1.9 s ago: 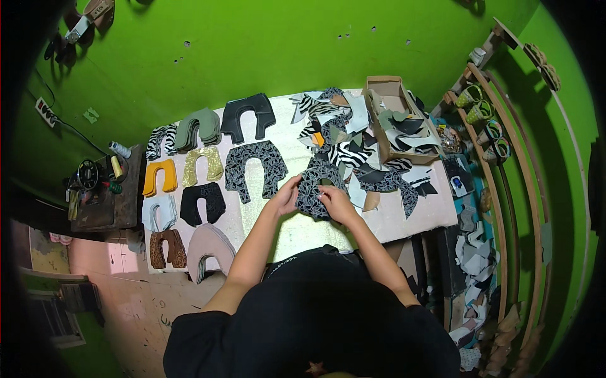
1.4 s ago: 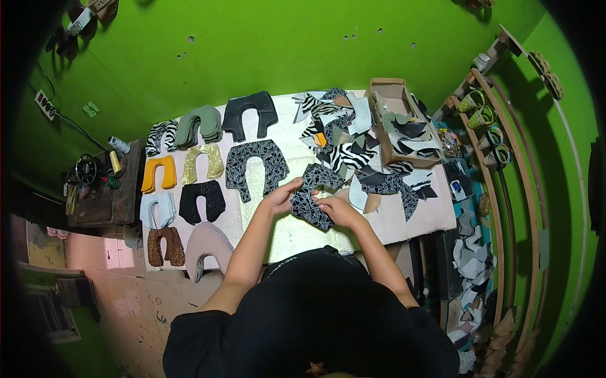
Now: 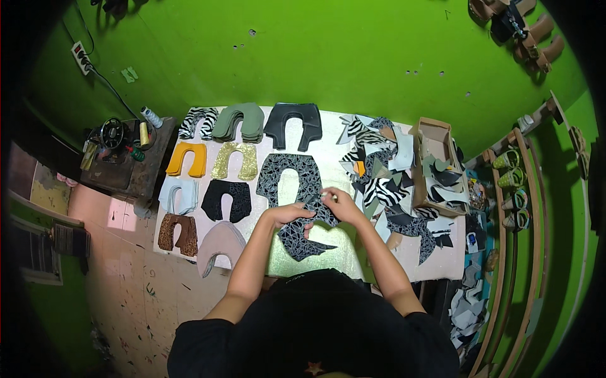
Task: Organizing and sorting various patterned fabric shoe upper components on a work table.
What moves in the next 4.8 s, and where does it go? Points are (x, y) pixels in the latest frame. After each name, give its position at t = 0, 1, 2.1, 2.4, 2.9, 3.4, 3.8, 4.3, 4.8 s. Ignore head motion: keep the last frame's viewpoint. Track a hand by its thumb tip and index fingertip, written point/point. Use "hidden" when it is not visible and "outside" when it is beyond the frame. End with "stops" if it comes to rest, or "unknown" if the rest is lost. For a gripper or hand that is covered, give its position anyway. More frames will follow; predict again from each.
grey-black patterned U-shaped shoe upper: (305, 222) (290, 168) stops
grey-black patterned U-shaped shoe upper: (407, 227) (407, 227) (409, 224) (420, 223) (422, 236) (392, 220) (366, 218) (373, 224) (373, 224)
left hand: (315, 212)/(314, 220) (270, 182)/(266, 167) (348, 223)/(347, 209) (355, 225)/(355, 212) (391, 225)/(392, 197) (371, 224)/(366, 211) (348, 212)/(340, 206) (365, 220)/(364, 202) (377, 214)/(388, 196)
right hand: (323, 199)/(322, 197) (314, 169)/(317, 165) (412, 226)/(422, 229) (425, 222)/(427, 223) (414, 218)/(414, 211) (382, 203)/(381, 196) (376, 226)/(378, 226) (386, 219)/(400, 202) (406, 237)/(410, 229)

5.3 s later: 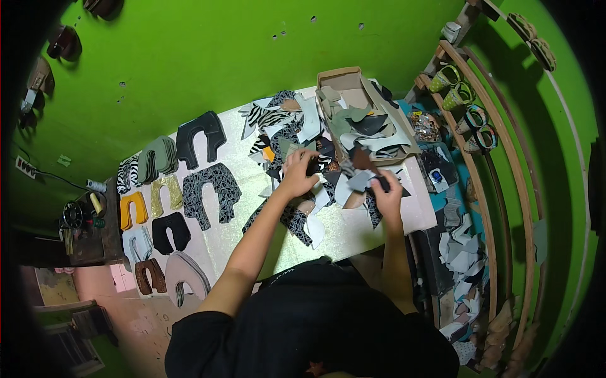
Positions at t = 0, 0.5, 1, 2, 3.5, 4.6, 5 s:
cardboard shoebox with hinged lid: (364, 119) (364, 119) (357, 122) (355, 124) (353, 127) (350, 131) (361, 117)
bunch of dark and brown fabric scraps: (361, 170) (333, 219) stops
left hand: (314, 177)/(316, 155) (357, 169)/(358, 161) (350, 173)/(356, 169) (325, 123)/(325, 108) (319, 132)/(317, 116) (397, 137)/(391, 120) (405, 154)/(387, 113)
right hand: (373, 181)/(376, 172) (377, 177)/(378, 165) (370, 151)/(358, 133) (338, 124)/(333, 89) (347, 143)/(347, 115) (411, 146)/(415, 151) (420, 126)/(411, 106)

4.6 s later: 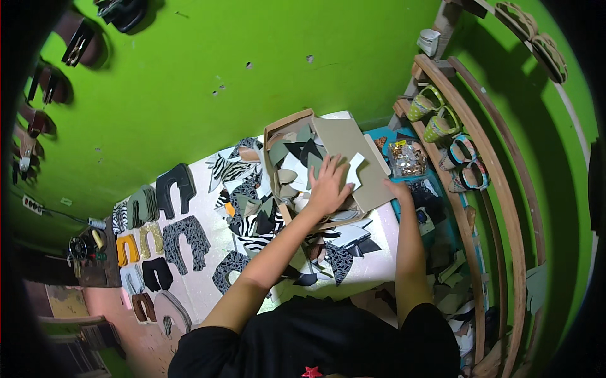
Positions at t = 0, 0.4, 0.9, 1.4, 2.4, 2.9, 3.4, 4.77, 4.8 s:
cardboard shoebox with hinged lid: (314, 172) (306, 170) (295, 181) (291, 187) (312, 166) stops
brown leopard-print shoe upper: (381, 143) (381, 143) (381, 143) (381, 143) (399, 153) (279, 200) (217, 261) (210, 285) (209, 286)
small black fabric piece: hidden hidden hidden hidden (405, 120) (290, 206) (220, 259) (241, 276) (240, 277)
black U-shaped shoe upper with white backing: (354, 170) hidden hidden hidden (330, 183) (337, 180) stops
left hand: (352, 186)/(345, 165) (354, 211)/(333, 164) (334, 216)/(330, 215) (335, 224)/(335, 222) (367, 218)/(363, 188) (275, 220)/(278, 198) (220, 259)/(219, 252) (213, 270)/(210, 270) (212, 270)/(209, 271)
right hand: (383, 180)/(391, 184) (359, 187)/(354, 158) (367, 162)/(366, 156) (364, 161)/(361, 152) (408, 139)/(402, 132) (294, 217)/(296, 208) (242, 256)/(228, 246) (249, 274)/(248, 269) (248, 274)/(249, 268)

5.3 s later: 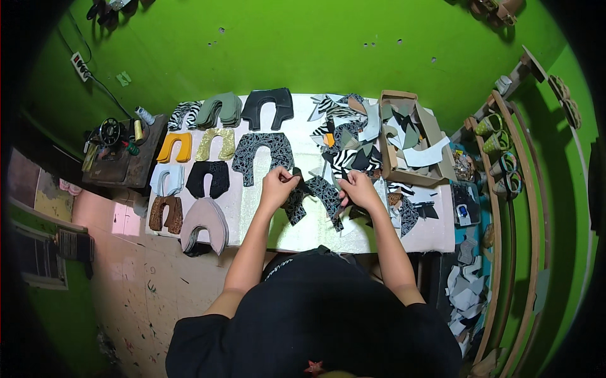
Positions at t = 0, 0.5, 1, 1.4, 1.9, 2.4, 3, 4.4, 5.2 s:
brown leopard-print shoe upper: (299, 186) (316, 187) (314, 194) (312, 195) (307, 198) (289, 204) (239, 197) (166, 207) (166, 207)
pale white curved fabric piece: (370, 123) (370, 123) (370, 123) (370, 123) (370, 123) (370, 123) (370, 123) (370, 123) (369, 102)
left hand: (296, 180)/(288, 183) (303, 183)/(307, 176) (312, 185)/(316, 171) (308, 182)/(314, 170) (309, 184)/(310, 174) (284, 192)/(288, 183) (231, 207)/(236, 204) (288, 184)/(286, 175) (317, 202)/(308, 190)
right hand: (338, 182)/(350, 186) (328, 181)/(319, 175) (325, 177)/(327, 168) (316, 183)/(318, 174) (316, 190)/(315, 180) (292, 195)/(290, 190) (249, 179)/(248, 170) (318, 155)/(326, 145) (373, 120)/(378, 121)

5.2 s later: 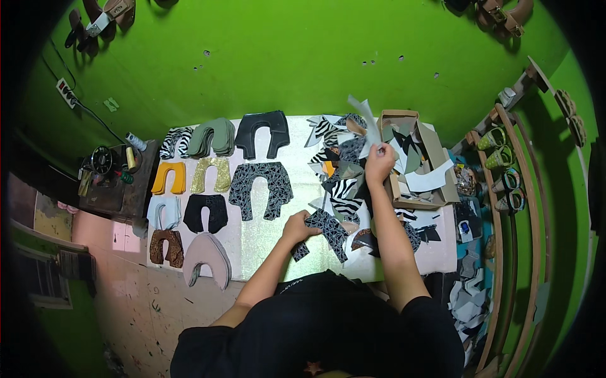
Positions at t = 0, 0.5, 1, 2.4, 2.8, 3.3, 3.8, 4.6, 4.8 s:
grey-black patterned U-shaped shoe upper: (322, 225) (322, 214) (317, 216) (309, 217) (307, 215) (288, 204) (261, 178) stops
grey-black patterned U-shaped shoe upper: (351, 149) (340, 176) (332, 187) (313, 210) (310, 210) (293, 200) (265, 176) stops
pale white curved fabric piece: (368, 125) (373, 191) stops
left hand: (318, 231)/(308, 219) (312, 211)/(310, 210) (309, 222)/(301, 212) (304, 220)/(292, 207) (301, 228)/(292, 206) (279, 210)/(274, 186) (248, 192)/(240, 184) (281, 203)/(278, 191) (311, 221)/(312, 206)
right hand: (374, 145)/(378, 146) (341, 196)/(342, 192) (359, 203)/(353, 192) (325, 228)/(328, 203) (314, 229)/(315, 195) (296, 202)/(298, 190) (284, 178)/(283, 174) (300, 208)/(308, 193) (341, 223)/(355, 209)

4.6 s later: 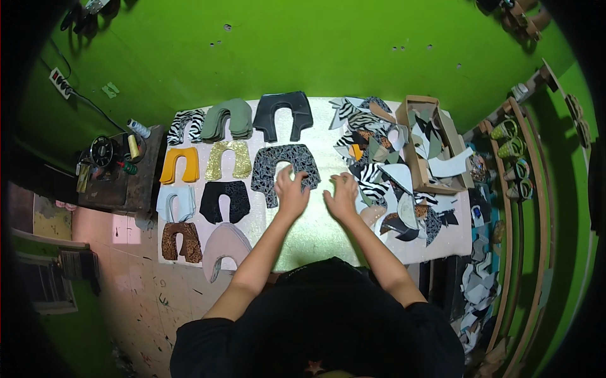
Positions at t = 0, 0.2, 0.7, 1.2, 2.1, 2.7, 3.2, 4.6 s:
black U-shaped shoe upper with white backing: (451, 165) (451, 165) (451, 165) (451, 165) (454, 165) (454, 126) (370, 178) (346, 194)
bunch of white and black fabric cutouts: (445, 215) (445, 215) (445, 215) (445, 215) (457, 214) (468, 210) (479, 151) (434, 155)
left hand: (308, 188)/(305, 175) (340, 206)/(340, 191) (382, 212)/(383, 189) (395, 199)/(396, 177) (432, 173)/(435, 158) (440, 139)/(444, 125) (351, 165)/(347, 163) (420, 175)/(420, 161)
right hand: (327, 192)/(335, 177) (367, 208)/(381, 193) (428, 216)/(446, 214) (437, 214)/(452, 217) (450, 216)/(454, 215) (465, 215)/(467, 217) (475, 159)/(483, 159) (422, 145)/(432, 135)

